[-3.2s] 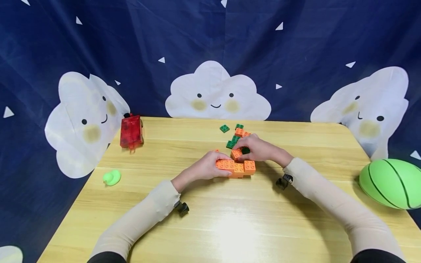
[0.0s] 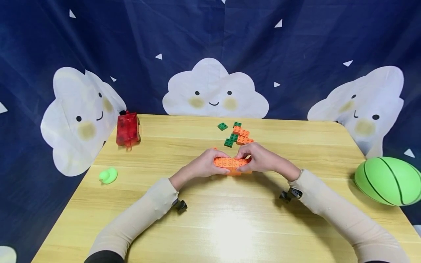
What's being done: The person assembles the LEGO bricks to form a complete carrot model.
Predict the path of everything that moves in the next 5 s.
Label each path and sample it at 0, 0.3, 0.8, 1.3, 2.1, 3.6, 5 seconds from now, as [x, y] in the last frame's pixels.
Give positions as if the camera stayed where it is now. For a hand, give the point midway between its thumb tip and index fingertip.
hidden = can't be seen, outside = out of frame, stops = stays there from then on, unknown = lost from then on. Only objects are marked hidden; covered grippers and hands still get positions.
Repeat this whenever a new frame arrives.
square orange LEGO brick: [214, 149] [214, 149] [214, 149] [213, 152] [210, 153] [221, 157] [222, 158]
left hand: [231, 169] [230, 169] [221, 149] [213, 153] [211, 155] [222, 160] [223, 162]
right hand: [236, 168] [235, 168] [233, 165] [228, 168] [225, 167] [232, 169] [233, 170]

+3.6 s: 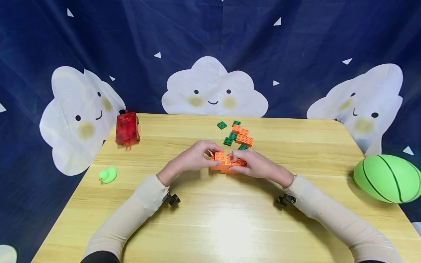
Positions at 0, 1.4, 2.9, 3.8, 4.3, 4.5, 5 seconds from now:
long orange LEGO brick: [244, 140] [244, 140] [244, 141] [245, 139] [234, 157] stops
right hand: [231, 168] [232, 168] [250, 144] [246, 144] [233, 161] stops

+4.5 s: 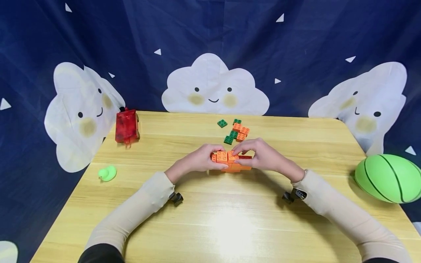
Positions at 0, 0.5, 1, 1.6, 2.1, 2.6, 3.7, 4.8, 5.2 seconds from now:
square orange LEGO brick: [245, 131] [245, 131] [245, 131] [245, 131] [245, 131] [245, 131] [250, 129] [243, 156] [243, 156]
right hand: [233, 161] [233, 162] [233, 163] [234, 164] [233, 165] [243, 145] [251, 131] [244, 162] [243, 162]

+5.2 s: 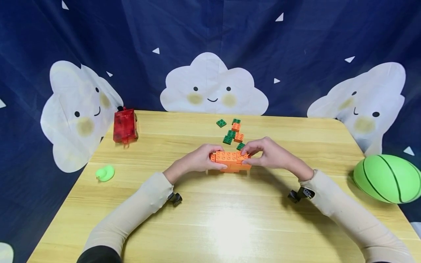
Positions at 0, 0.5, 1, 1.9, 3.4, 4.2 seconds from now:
left hand: [225, 165] [225, 165] [225, 164] [226, 164] [236, 136] [240, 137]

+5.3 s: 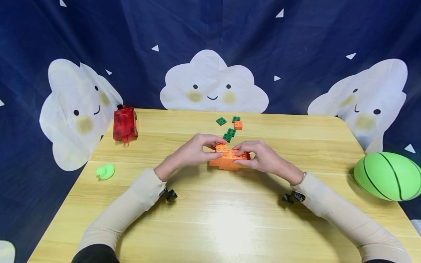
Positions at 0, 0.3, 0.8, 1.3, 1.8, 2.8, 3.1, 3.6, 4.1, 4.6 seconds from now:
square orange LEGO brick: [238, 126] [238, 126] [238, 126] [238, 126] [238, 126] [238, 126] [238, 126] [239, 126] [239, 125] [241, 142]
right hand: [235, 163] [235, 163] [236, 163] [236, 163] [235, 163] [237, 162] [241, 132] [237, 127] [238, 127] [240, 146]

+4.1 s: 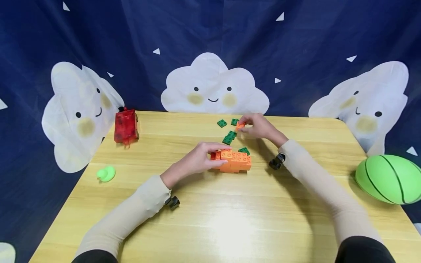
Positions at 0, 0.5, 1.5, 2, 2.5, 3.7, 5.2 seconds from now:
square orange LEGO brick: [240, 127] [242, 145] [238, 152] stops
right hand: [238, 129] [240, 148] [237, 158] [237, 159] [237, 160] [238, 163] [245, 156]

